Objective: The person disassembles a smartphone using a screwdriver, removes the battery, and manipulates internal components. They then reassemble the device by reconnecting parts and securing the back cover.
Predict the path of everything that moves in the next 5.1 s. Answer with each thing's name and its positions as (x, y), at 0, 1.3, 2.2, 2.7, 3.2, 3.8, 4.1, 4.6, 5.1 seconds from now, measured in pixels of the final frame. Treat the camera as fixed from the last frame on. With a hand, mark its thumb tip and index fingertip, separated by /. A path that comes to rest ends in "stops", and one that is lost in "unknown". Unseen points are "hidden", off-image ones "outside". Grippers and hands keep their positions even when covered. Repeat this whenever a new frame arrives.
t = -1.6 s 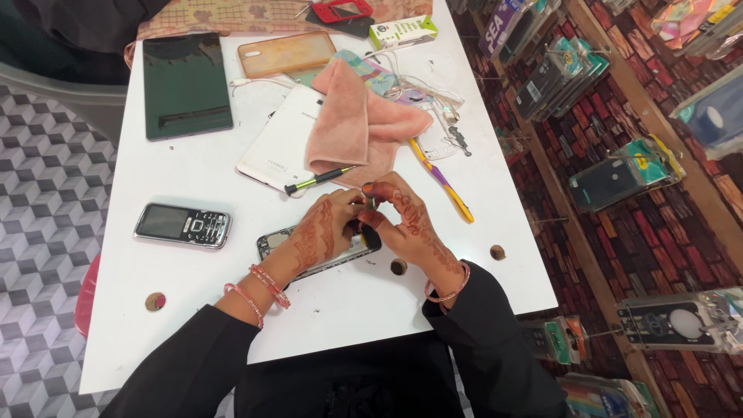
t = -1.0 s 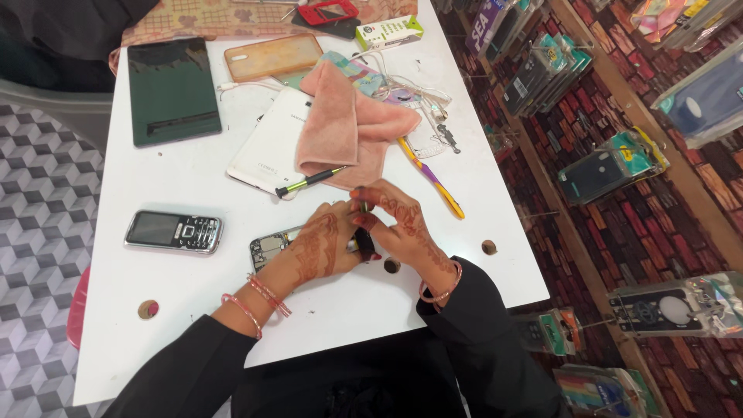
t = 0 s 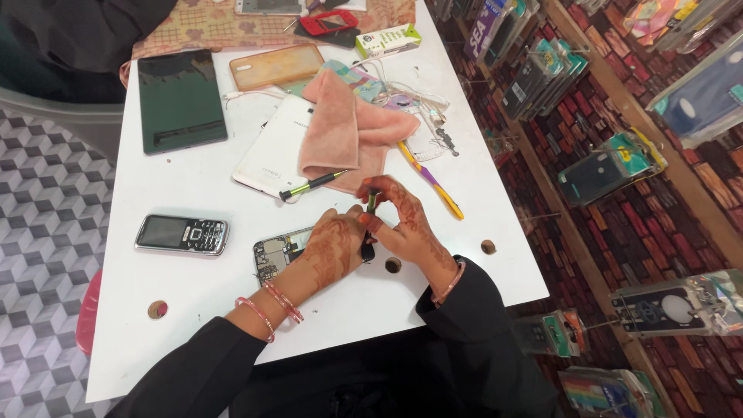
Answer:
left hand: (358, 246)/(361, 236) (346, 231)/(357, 228) (344, 221)/(346, 217) (348, 233)/(345, 223) (350, 239)/(355, 223) (368, 270)/(359, 227) (368, 270)/(362, 239) (369, 267)/(370, 233) (355, 248)/(359, 242)
right hand: (362, 218)/(365, 185) (374, 217)/(368, 198) (382, 219)/(377, 190) (379, 220)/(370, 198) (374, 220)/(369, 193) (373, 219)/(362, 191) (359, 230)/(356, 203) (366, 224)/(359, 202) (365, 225)/(359, 204)

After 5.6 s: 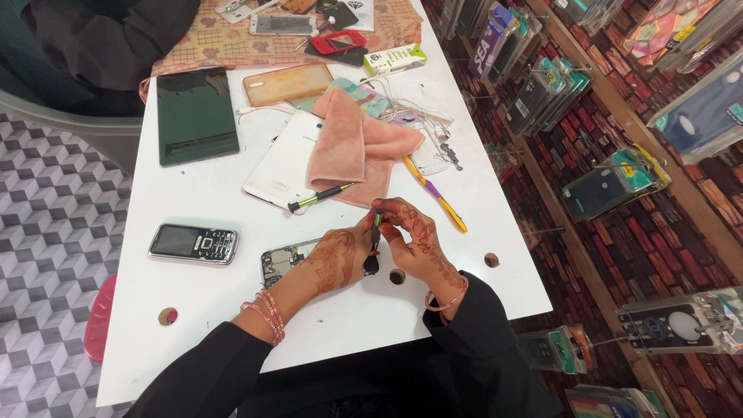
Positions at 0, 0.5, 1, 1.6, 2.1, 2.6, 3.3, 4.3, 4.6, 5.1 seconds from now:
green and black precision screwdriver: (376, 226) (386, 216) (389, 219) (382, 216) (383, 215) (393, 207) (383, 213) (369, 229) stops
green and black precision screwdriver: (323, 195) (323, 195) (323, 195) (323, 195) (323, 195) (323, 195) (323, 195) (317, 213) (317, 214) (313, 209)
black rectangular speaker module: (370, 261) (369, 259) (363, 238) (366, 215) (366, 213) (374, 202) (357, 255) stops
small black flex-cable part: hidden hidden hidden (350, 223) (349, 221) (348, 216) (336, 207) (284, 211) stops
left hand: (362, 256)/(366, 229) (364, 256)/(363, 239) (347, 233)/(356, 224) (353, 225)/(354, 219) (354, 219)/(362, 219) (352, 217)/(352, 211) (328, 212)/(336, 200) (295, 237)/(285, 210) (292, 245)/(278, 224) (286, 232)/(284, 216)
right hand: (385, 227)/(373, 202) (384, 224)/(400, 193) (385, 225)/(402, 197) (360, 239)/(376, 190) (369, 224)/(372, 195) (380, 212)/(398, 172) (373, 216)/(374, 206) (353, 240)/(358, 224) stops

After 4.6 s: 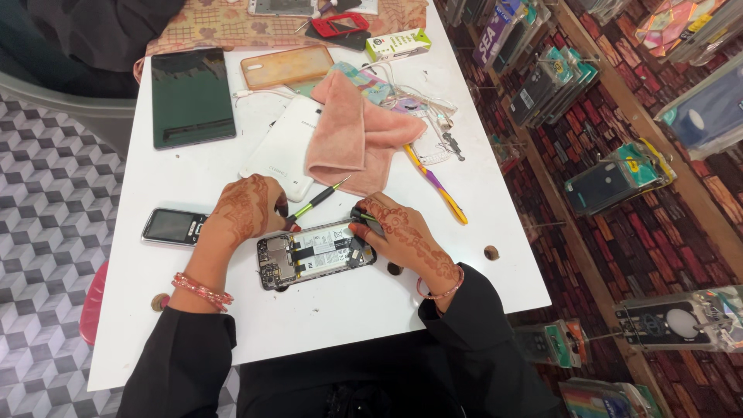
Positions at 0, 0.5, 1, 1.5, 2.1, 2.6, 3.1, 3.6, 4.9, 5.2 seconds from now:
opened smartphone with exposed battery: (317, 253) (317, 252) (316, 252) (317, 252) (317, 252) (316, 253) (318, 251) (325, 245) (312, 279) (314, 279)
green and black precision screwdriver: (368, 216) (368, 216) (368, 215) (368, 216) (368, 216) (368, 229) (390, 203) (437, 198) (382, 207) (379, 203)
green and black precision screwdriver: (317, 201) (314, 195) (330, 165) (330, 148) stops
black rectangular speaker module: (356, 244) (356, 244) (356, 244) (356, 244) (356, 244) (356, 240) (387, 204) stops
small black flex-cable part: (281, 207) (284, 202) (288, 179) (284, 205) (332, 198) (306, 213) (287, 226) (311, 215) hidden hidden
left hand: (292, 231)/(278, 210) (286, 218)/(284, 202) (308, 189)/(300, 175) (297, 224)/(282, 206) (332, 201)/(328, 195) (325, 241)/(309, 216) (294, 269)/(284, 229) (307, 263)/(317, 215) (333, 265)/(286, 214) (339, 270)/(291, 217)
right hand: (353, 228)/(359, 210) (352, 228)/(357, 210) (354, 227)/(358, 211) (354, 227)/(359, 212) (353, 227)/(359, 212) (368, 245)/(351, 227) (389, 214)/(390, 202) (428, 176)/(419, 193) (375, 200)/(374, 208) (365, 200)/(367, 199)

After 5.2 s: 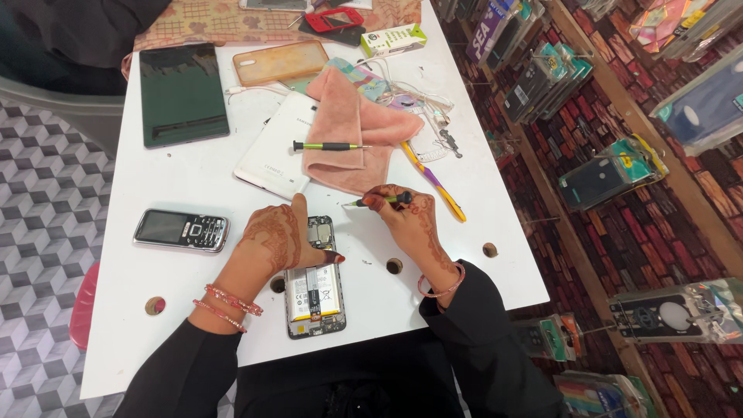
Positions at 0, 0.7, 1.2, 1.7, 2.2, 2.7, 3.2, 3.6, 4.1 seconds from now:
opened smartphone with exposed battery: (313, 278) (299, 274) (305, 253) stops
green and black precision screwdriver: (378, 201) (363, 199) (384, 200) (374, 217) (385, 246) (368, 220) (354, 222) stops
small black flex-cable part: hidden hidden hidden hidden (312, 241) (307, 228) (311, 226) (309, 219) (320, 238)
phone motherboard with silver shields: (318, 235) (318, 235) (318, 235) (318, 235) (338, 233) (341, 232) (349, 234) stops
left hand: (340, 268)/(290, 216) (324, 283)/(324, 221) (318, 278)/(316, 221) (312, 281)/(309, 229) (317, 283)/(308, 236) (320, 254)/(306, 234) (317, 241)/(311, 231) (300, 223)/(309, 214) (326, 261)/(324, 243)
right hand: (365, 198)/(367, 197) (358, 207)/(354, 192) (376, 190)/(377, 197) (351, 223)/(354, 220) (359, 247)/(366, 239) (348, 227)/(340, 211) (340, 264)/(325, 217) (340, 263)/(335, 218) (340, 263)/(334, 216)

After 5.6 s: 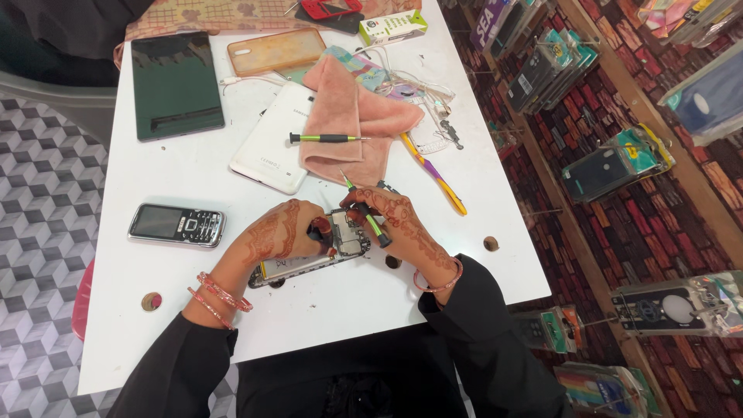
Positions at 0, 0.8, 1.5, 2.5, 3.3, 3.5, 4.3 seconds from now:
green and black precision screwdriver: (367, 214) (369, 214) (362, 217) (359, 213) (358, 215) (359, 212) (376, 200)
right hand: (352, 216)/(344, 202) (351, 217)/(350, 202) (351, 226)/(347, 209) (338, 229)/(334, 204) (350, 255)/(339, 199) (350, 252)/(341, 198) (363, 203)/(354, 182)

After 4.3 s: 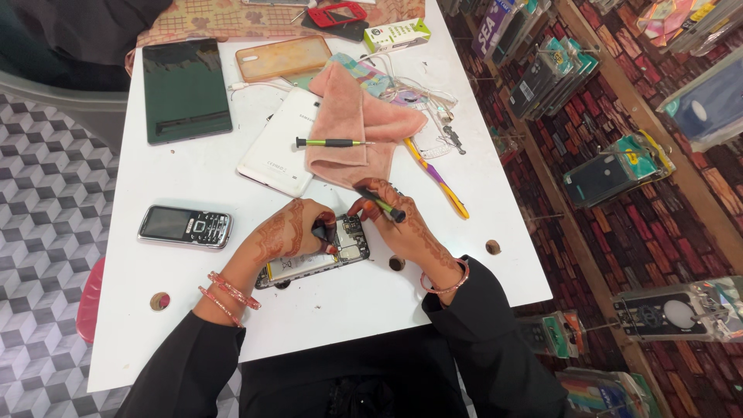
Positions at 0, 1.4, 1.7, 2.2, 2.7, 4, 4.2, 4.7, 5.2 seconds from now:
green and black precision screwdriver: (378, 202) (356, 234) (349, 230) (360, 217) (348, 228) (364, 211) (369, 209) (368, 206) (356, 207)
left hand: (333, 256)/(326, 234) (328, 247)/(328, 220) (326, 244)/(328, 208) (327, 247)/(328, 209) (322, 248)/(328, 205) (328, 250)/(330, 206) (326, 257)/(326, 233) (327, 254)/(319, 235) (326, 254)/(319, 232)
right hand: (366, 205)/(357, 185) (360, 257)/(336, 249) (355, 259)/(330, 246) (353, 239)/(347, 233) (339, 251)/(343, 246) (341, 230)/(349, 228) (342, 222)/(351, 221) (342, 225)/(351, 223) (338, 242)/(340, 223)

